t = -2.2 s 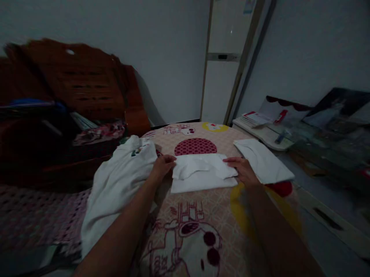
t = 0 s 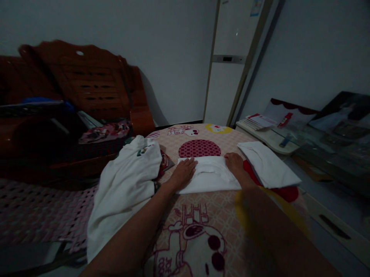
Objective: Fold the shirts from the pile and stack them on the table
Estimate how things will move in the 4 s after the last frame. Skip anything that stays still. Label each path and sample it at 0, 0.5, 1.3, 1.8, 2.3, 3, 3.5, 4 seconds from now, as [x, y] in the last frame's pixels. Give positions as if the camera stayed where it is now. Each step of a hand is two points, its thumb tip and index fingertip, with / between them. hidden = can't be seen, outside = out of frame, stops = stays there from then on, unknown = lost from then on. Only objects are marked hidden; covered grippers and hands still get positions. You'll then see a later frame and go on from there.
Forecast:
left hand: [194, 170]/[197, 163] [179, 160]/[182, 156] [178, 159]/[177, 167] [179, 162]/[175, 170] [182, 164]/[178, 167] [181, 162]/[179, 160] [178, 171]/[178, 170] [177, 166]/[176, 168]
right hand: [228, 159]/[224, 158] [217, 166]/[214, 159] stops

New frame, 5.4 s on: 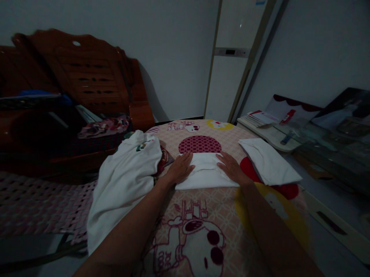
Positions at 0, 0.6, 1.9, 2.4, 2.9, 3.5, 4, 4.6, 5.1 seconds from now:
plain white shirt: [206, 170] [206, 170] [223, 158] [258, 157] [267, 159] [268, 157] [272, 158] stops
left hand: [194, 166]/[194, 155] [205, 177]/[209, 164] [178, 153]/[181, 149] [179, 155]/[182, 150] [180, 156]/[183, 151] [181, 157]/[184, 152] stops
right hand: [219, 164]/[215, 156] [221, 161]/[217, 156] [226, 143]/[228, 144] [257, 139]/[258, 139] [281, 147]/[284, 153] [279, 146]/[281, 149] [256, 156]/[260, 155] [263, 166]/[261, 162] [261, 146]/[264, 139]

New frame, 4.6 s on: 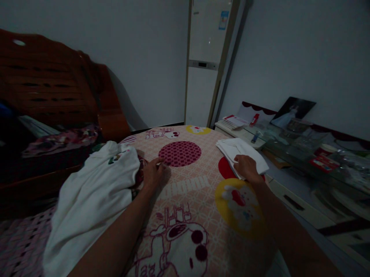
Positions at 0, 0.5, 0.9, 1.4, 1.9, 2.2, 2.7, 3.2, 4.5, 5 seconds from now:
white shirt with colorful print: [94, 199] [94, 199] [94, 199] [94, 199] [94, 199] [92, 205] [127, 196] [149, 188] [166, 181] [168, 183]
left hand: [162, 165]/[164, 161] [163, 166]/[166, 161] [163, 167]/[167, 162] [163, 168]/[167, 163] [155, 168]/[159, 162] [133, 169]/[136, 167] [185, 181]/[188, 178] [184, 176]/[186, 175] [120, 157]/[123, 162] [146, 160]/[147, 167]
right hand: [237, 164]/[235, 161] [234, 147]/[236, 140] [230, 153]/[231, 147] [201, 169]/[200, 164] [201, 169]/[200, 164] [201, 169]/[200, 164] [193, 168]/[190, 168] [207, 164]/[206, 164] [213, 165]/[211, 164] [212, 166]/[210, 169]

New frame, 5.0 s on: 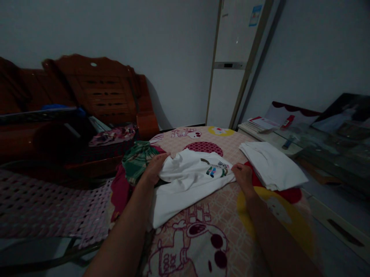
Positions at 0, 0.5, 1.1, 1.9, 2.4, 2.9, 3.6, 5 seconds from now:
white shirt with colorful print: [191, 178] [189, 180] [195, 184] [215, 187] [212, 188] [209, 188] [208, 159] [211, 171]
left hand: [173, 156]/[173, 162] [175, 154]/[171, 163] [191, 157]/[190, 159] [214, 167]/[212, 165] [165, 178]/[166, 177] [183, 169]/[184, 169] [172, 129]/[168, 115] [182, 169]/[184, 169]
right hand: [234, 168]/[232, 171] [230, 165]/[229, 166] [226, 167]/[224, 169] [237, 166]/[238, 167] [251, 167]/[252, 162] [248, 165]/[250, 166] unknown

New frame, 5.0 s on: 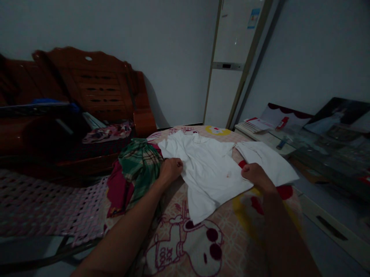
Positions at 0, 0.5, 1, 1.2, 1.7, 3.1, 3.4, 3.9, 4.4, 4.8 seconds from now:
white shirt with colorful print: [208, 168] [209, 170] [209, 169] [209, 168] [209, 167] [200, 174] [201, 176] [197, 179] [196, 174] [199, 173]
left hand: [179, 167]/[181, 167] [161, 162]/[166, 158] unknown
right hand: [244, 174]/[242, 176] [239, 168]/[239, 171] [203, 182]/[205, 187] [193, 191]/[195, 189] [194, 199]/[189, 195] [171, 216]/[161, 211] [165, 240]/[155, 240] [219, 176]/[218, 179] [242, 175]/[239, 174] [255, 168]/[254, 171]

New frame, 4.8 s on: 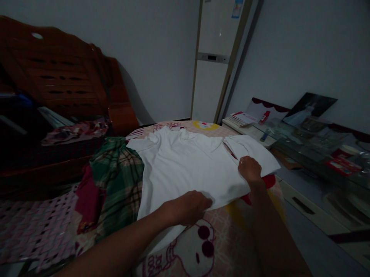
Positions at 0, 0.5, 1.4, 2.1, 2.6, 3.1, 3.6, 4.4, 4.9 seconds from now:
white shirt with colorful print: [188, 171] [193, 175] [202, 178] [202, 179] [200, 179] [208, 176] [212, 175] stops
left hand: [201, 213]/[206, 211] [192, 230]/[209, 228] [139, 155]/[138, 153] [145, 158]/[148, 151] [137, 157]/[140, 147] [158, 146]/[160, 135] [171, 150]/[176, 143] [155, 149]/[153, 144] [164, 138]/[163, 139]

